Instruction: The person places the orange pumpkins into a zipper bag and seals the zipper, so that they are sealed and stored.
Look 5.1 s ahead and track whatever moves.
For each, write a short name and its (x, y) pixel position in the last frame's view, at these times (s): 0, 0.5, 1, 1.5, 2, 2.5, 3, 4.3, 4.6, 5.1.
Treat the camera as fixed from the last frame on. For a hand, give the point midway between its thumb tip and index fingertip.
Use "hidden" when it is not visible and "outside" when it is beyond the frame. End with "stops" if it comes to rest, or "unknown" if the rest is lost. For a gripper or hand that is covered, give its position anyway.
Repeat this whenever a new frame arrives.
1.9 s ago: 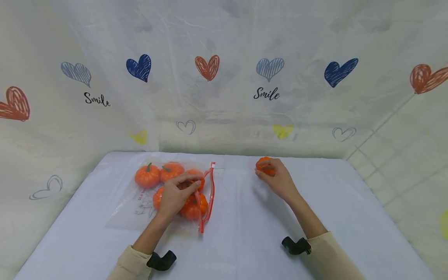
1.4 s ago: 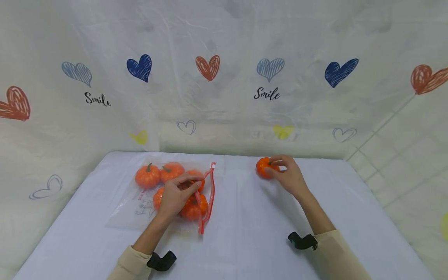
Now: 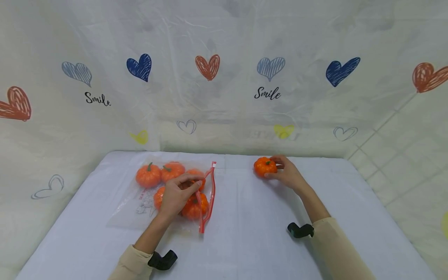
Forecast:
small orange pumpkin: (265, 167) (263, 170) (260, 175) (255, 177) (248, 181) (242, 187) (234, 192) (217, 204) (212, 205) (207, 205)
right hand: (274, 167) (273, 170) (271, 176) (266, 178) (260, 183) (254, 189) (245, 195) (228, 204) (222, 205) (217, 205)

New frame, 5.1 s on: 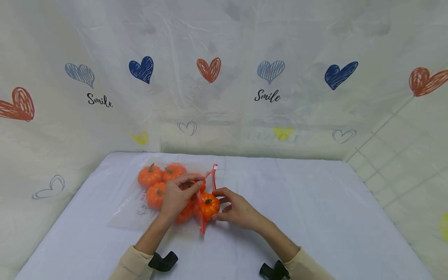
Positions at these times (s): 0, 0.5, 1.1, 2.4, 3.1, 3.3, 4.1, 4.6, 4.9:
small orange pumpkin: (208, 206) (207, 205) (203, 207) (202, 206) (201, 202) (200, 203) (197, 207) (193, 206) (192, 205)

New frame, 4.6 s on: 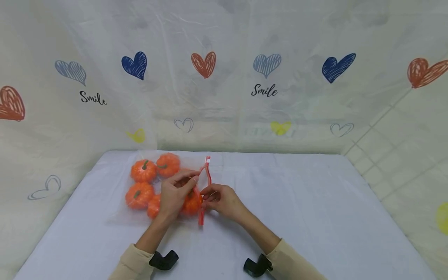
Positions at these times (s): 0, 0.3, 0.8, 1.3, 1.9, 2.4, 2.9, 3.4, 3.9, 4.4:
left hand: (203, 175) (203, 174) (207, 177) (207, 183) (204, 199) (200, 198) (198, 204) (200, 201) stops
right hand: (207, 201) (207, 200) (209, 200) (217, 205) (211, 210) (209, 207) (207, 205) stops

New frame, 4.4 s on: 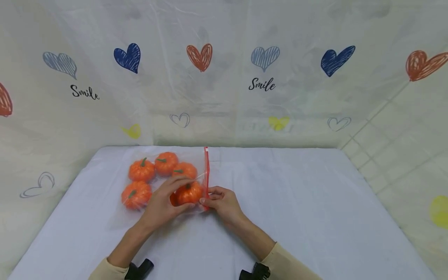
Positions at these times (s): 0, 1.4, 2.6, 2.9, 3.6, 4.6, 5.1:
small orange pumpkin: (189, 193) (187, 200) stops
left hand: (200, 195) (203, 213) (198, 167) (200, 162) (203, 155) (209, 153) (211, 153)
right hand: (206, 197) (209, 206) (225, 173) (224, 168) (219, 162) (215, 159) (214, 157)

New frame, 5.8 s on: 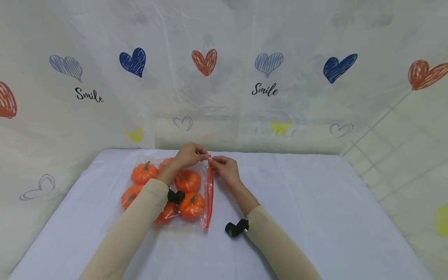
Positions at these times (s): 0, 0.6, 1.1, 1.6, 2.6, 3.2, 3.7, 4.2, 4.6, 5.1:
small orange pumpkin: (192, 206) (192, 206) (193, 204) (192, 204) (195, 205) (199, 199) (203, 197) (212, 195) (217, 192) (220, 189)
clear zipper bag of pumpkins: (165, 191) (166, 192) (166, 190) (166, 190) (171, 189) (177, 186) (182, 184) (189, 182) (193, 183) (191, 186)
left hand: (213, 157) (214, 156) (213, 153) (212, 156) (216, 153) (215, 144) (213, 140) (210, 136) (206, 135) (198, 135)
right hand: (215, 160) (216, 160) (215, 164) (214, 167) (218, 171) (219, 169) (222, 170) (228, 173) (232, 177) (240, 183)

